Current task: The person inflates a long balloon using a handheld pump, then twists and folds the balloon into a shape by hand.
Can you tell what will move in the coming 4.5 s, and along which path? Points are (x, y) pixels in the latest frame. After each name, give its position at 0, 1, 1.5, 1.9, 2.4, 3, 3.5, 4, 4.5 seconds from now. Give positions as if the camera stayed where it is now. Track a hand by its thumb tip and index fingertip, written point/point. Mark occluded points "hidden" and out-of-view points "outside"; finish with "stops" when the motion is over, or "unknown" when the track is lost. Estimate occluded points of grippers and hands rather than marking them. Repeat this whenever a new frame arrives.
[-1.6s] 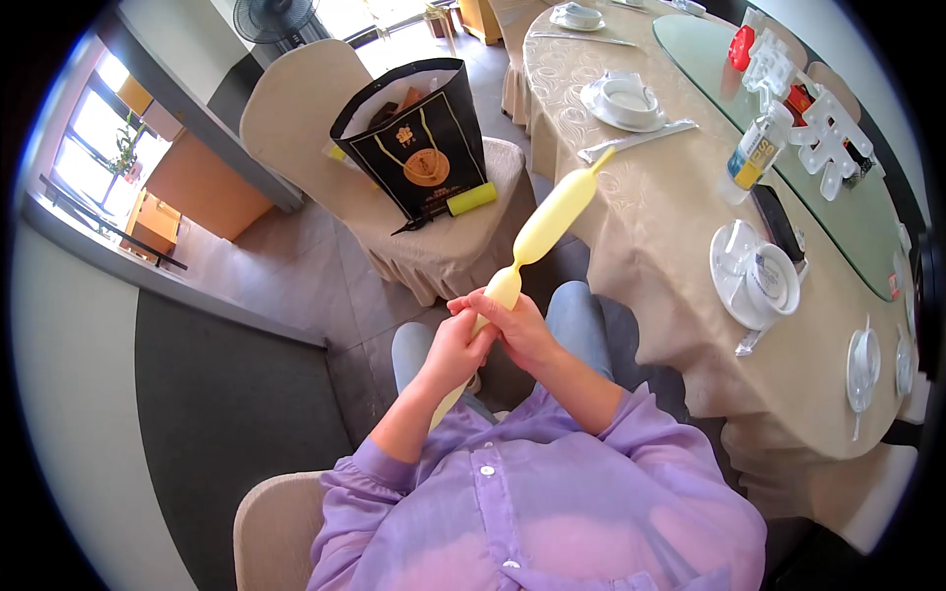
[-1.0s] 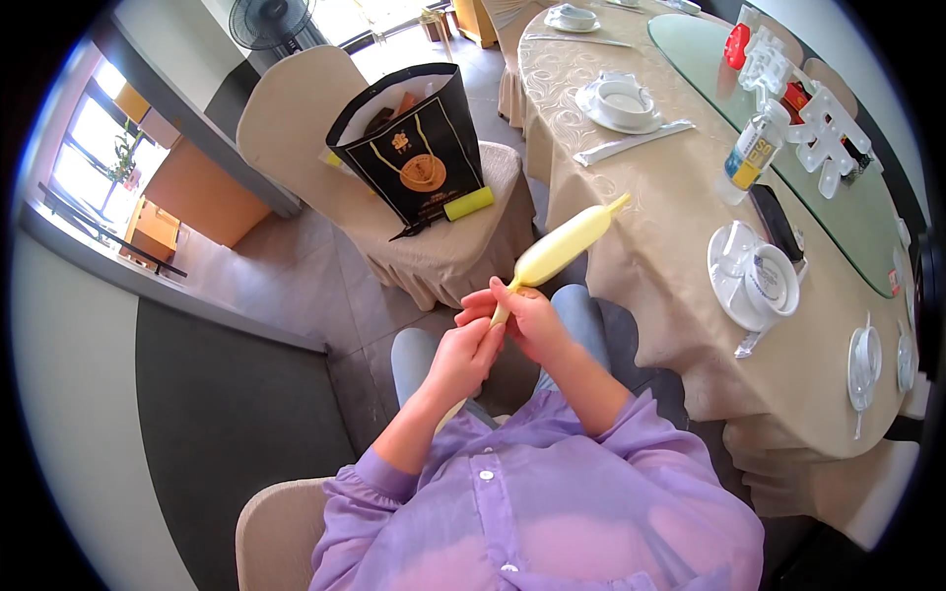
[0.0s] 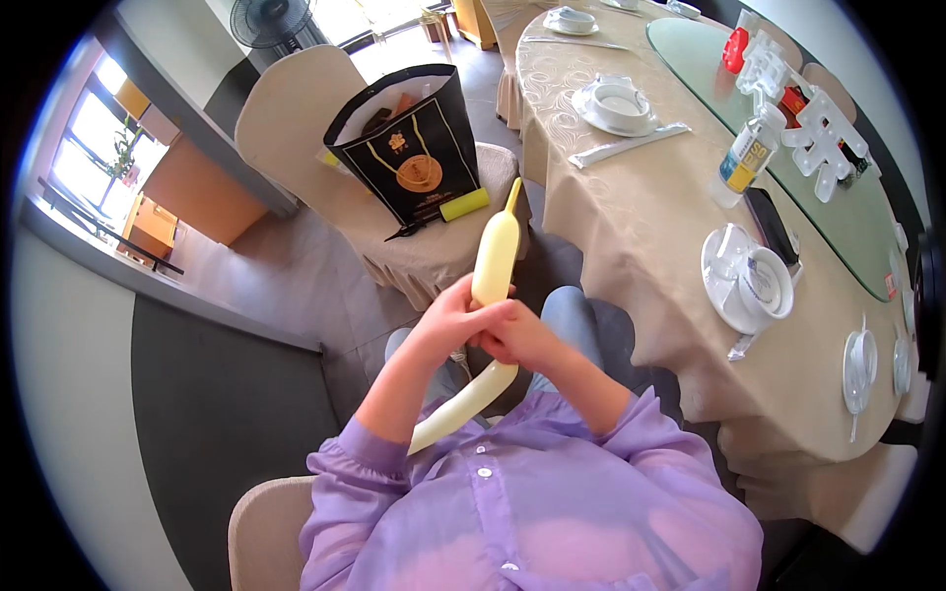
long yellow balloon: (488, 384) (513, 310) (450, 385) (486, 373) (492, 375) (521, 258) (450, 359) (452, 372) (449, 377)
left hand: (500, 295)/(504, 283) (519, 319)/(513, 325) (526, 336)/(517, 341) (506, 284)/(515, 264) (511, 267)/(518, 280) (516, 285)/(522, 287) (521, 300)/(525, 303) (529, 322)/(529, 322) (523, 328)/(525, 327)
right hand: (477, 310)/(478, 334) (509, 276)/(502, 263) (516, 271)/(500, 292) (497, 298)/(492, 318) (498, 301)/(489, 321) (509, 252)/(495, 254) (516, 263)/(500, 270) (527, 259)/(515, 279) (518, 266)/(516, 273)

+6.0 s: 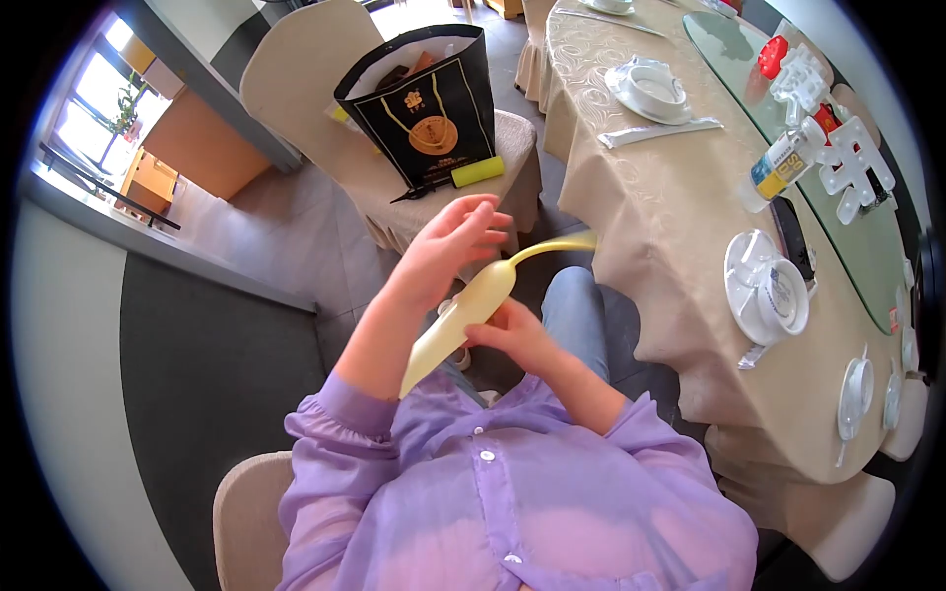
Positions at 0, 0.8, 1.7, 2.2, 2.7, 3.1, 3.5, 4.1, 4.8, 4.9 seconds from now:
long yellow balloon: (443, 337) (524, 253) (512, 329) (481, 376) (476, 360) (445, 357) (445, 375) (457, 388) (475, 425) (472, 424)
left hand: (480, 206)/(497, 205) (512, 319)/(501, 323) (516, 342)/(499, 349) (505, 297)/(511, 307) (517, 259)/(522, 296) (521, 306)/(492, 335) (528, 342)/(496, 361) (517, 340)/(498, 376) (509, 289)/(513, 276) (513, 290)/(515, 274)
right hand: (468, 328)/(460, 305) (507, 246)/(497, 273) (515, 238)/(515, 272) (471, 304)/(468, 317) (485, 319)/(479, 327) (532, 284)/(515, 255) (502, 308)/(501, 300) (489, 315)/(511, 311) (463, 414)/(492, 387) (463, 410)/(492, 382)

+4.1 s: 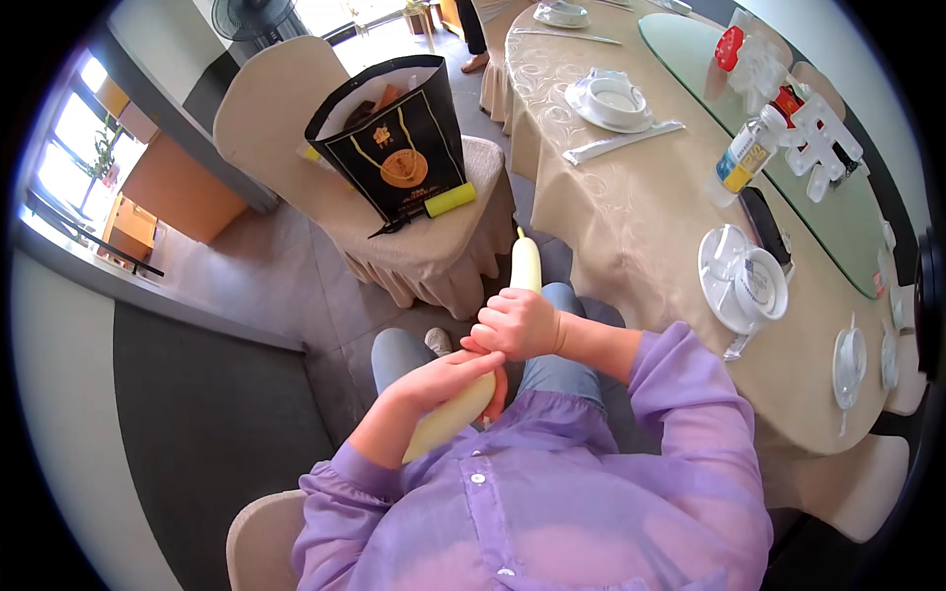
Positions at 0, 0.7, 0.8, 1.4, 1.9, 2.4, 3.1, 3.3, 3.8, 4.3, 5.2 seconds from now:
long yellow balloon: (451, 414) (472, 447) (469, 446) (470, 447) (468, 447) (472, 449) (426, 396) (368, 389) (353, 390) (369, 360) (463, 248)
left hand: (503, 362)/(488, 398) (490, 315)/(493, 301) (493, 315)/(494, 299) (488, 294)/(486, 320) (497, 285)/(497, 296) (492, 295)/(506, 303) (483, 344)/(468, 326) (466, 344)/(464, 340) (459, 358)/(458, 351) (455, 298)/(455, 299) (418, 242)/(426, 252)
right hand: (473, 341)/(494, 335) (459, 439)/(483, 409) (458, 435)/(484, 405) (457, 428)/(483, 407) (458, 423)/(485, 405) (464, 430)/(489, 411) (466, 327)/(480, 316) (476, 319)/(491, 313) (482, 282)/(509, 286) (467, 269)/(486, 275) (470, 271)/(483, 283)

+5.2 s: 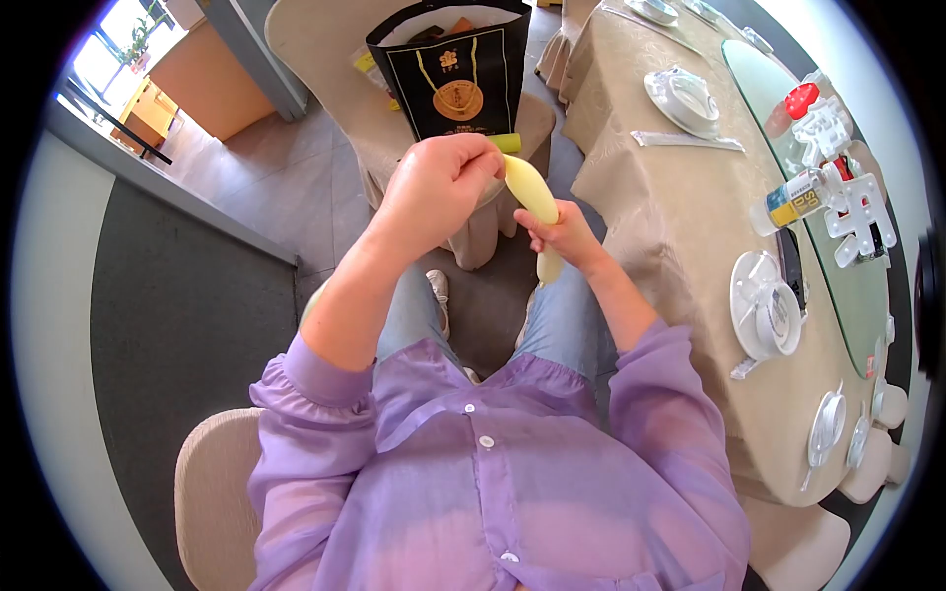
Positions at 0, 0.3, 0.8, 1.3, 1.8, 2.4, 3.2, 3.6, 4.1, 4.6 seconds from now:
long yellow balloon: (525, 185) (526, 179) (446, 260) (442, 251) (383, 65) (318, 19) (405, 7) (482, 24) (507, 30) (491, 35)
left hand: (492, 160)/(494, 174) (493, 156)/(496, 172) (500, 203)/(495, 216) (513, 185)/(502, 183) (310, 186)/(317, 150) (388, 109)/(396, 112) (461, 148)/(462, 176) (490, 287)/(506, 265) (471, 314)/(474, 330) (489, 311)/(488, 326)
right hand: (517, 213)/(526, 230) (521, 206)/(528, 222) (523, 234)/(533, 210) (407, 284)/(403, 277) outside (383, 213)/(376, 197) (425, 264)/(451, 279) (453, 155)/(452, 176) (458, 149)/(450, 148) (445, 257)/(441, 293)

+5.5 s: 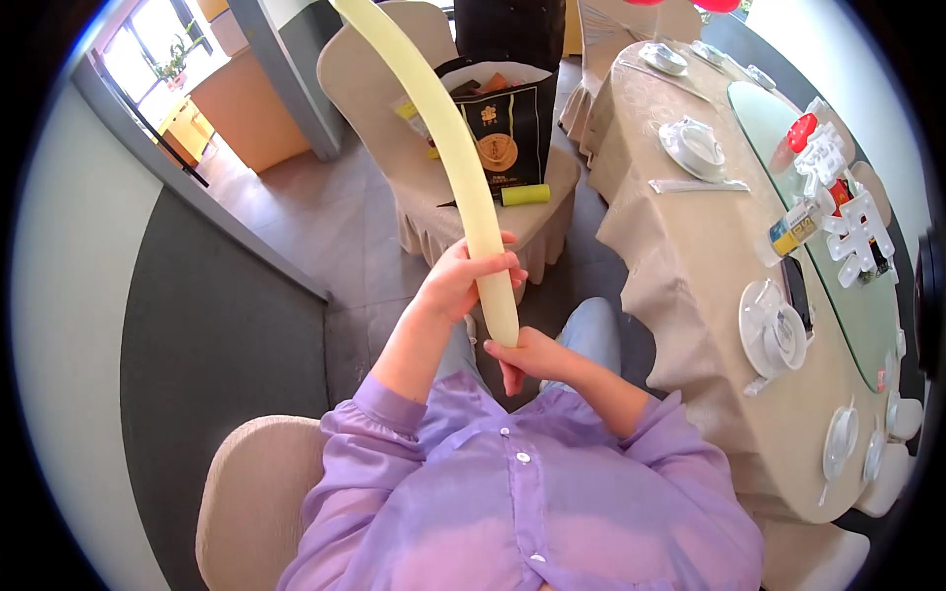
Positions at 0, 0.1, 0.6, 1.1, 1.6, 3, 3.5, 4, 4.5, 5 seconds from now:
long yellow balloon: (439, 111) (444, 106) (437, 106) (432, 191) (411, 161) (350, 230) (380, 132) (369, 167) (361, 147) (343, 167)
left hand: (513, 261)/(515, 245) (510, 246)/(510, 230) (498, 220)/(493, 231) (466, 209)/(466, 254) (489, 234)/(489, 273) (489, 252)/(505, 243) (474, 225)/(506, 234) (471, 230)/(505, 234) (468, 245)/(468, 249) (470, 241)/(477, 236)
right hand: (486, 340)/(508, 373) (491, 342)/(514, 377) (499, 368)/(525, 400) (551, 339)/(529, 321) (525, 310)/(537, 287) (616, 261)/(595, 246) (532, 360)/(511, 347) (540, 347)/(545, 312) (589, 278)/(570, 262) (599, 288)/(594, 277)

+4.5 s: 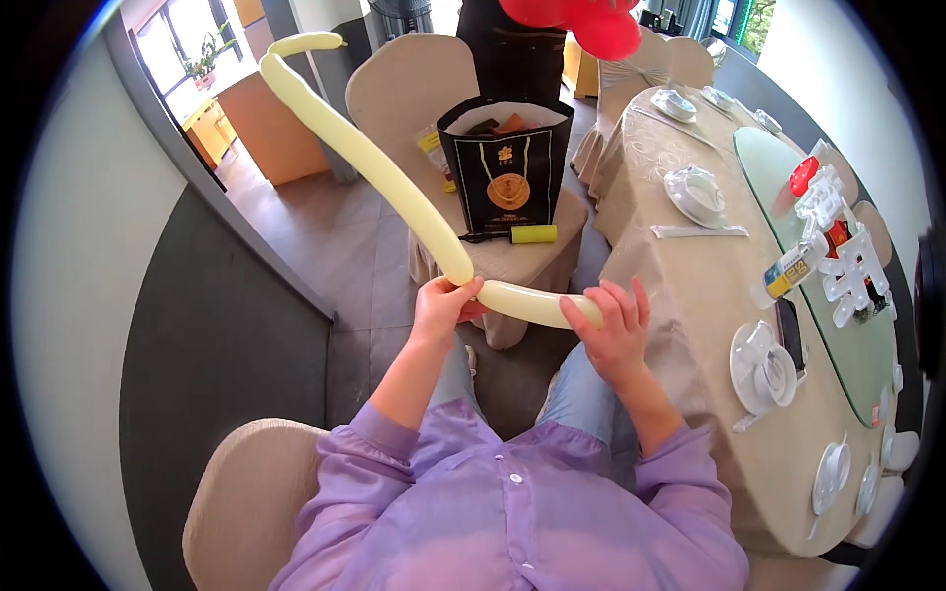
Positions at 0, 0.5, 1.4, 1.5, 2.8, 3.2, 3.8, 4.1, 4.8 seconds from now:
long yellow balloon: (387, 177) (369, 193) (409, 242) (430, 260) (464, 342) (493, 343) (463, 342) (468, 356) (481, 331)
left hand: (478, 278)/(478, 281) (480, 274)/(487, 270) (483, 293)/(493, 290) (510, 323)/(520, 317) (439, 268)/(445, 273) (496, 325)/(513, 330) (465, 321)/(466, 339) (468, 329)/(467, 358) (491, 319)/(505, 350)
right hand: (587, 315)/(571, 299) (597, 325)/(593, 315) (537, 367)/(542, 347) (576, 317)/(559, 320) (582, 461)/(554, 442) (597, 463)/(575, 439) (651, 376)/(644, 341) (662, 414)/(633, 372) (511, 384)/(496, 394)

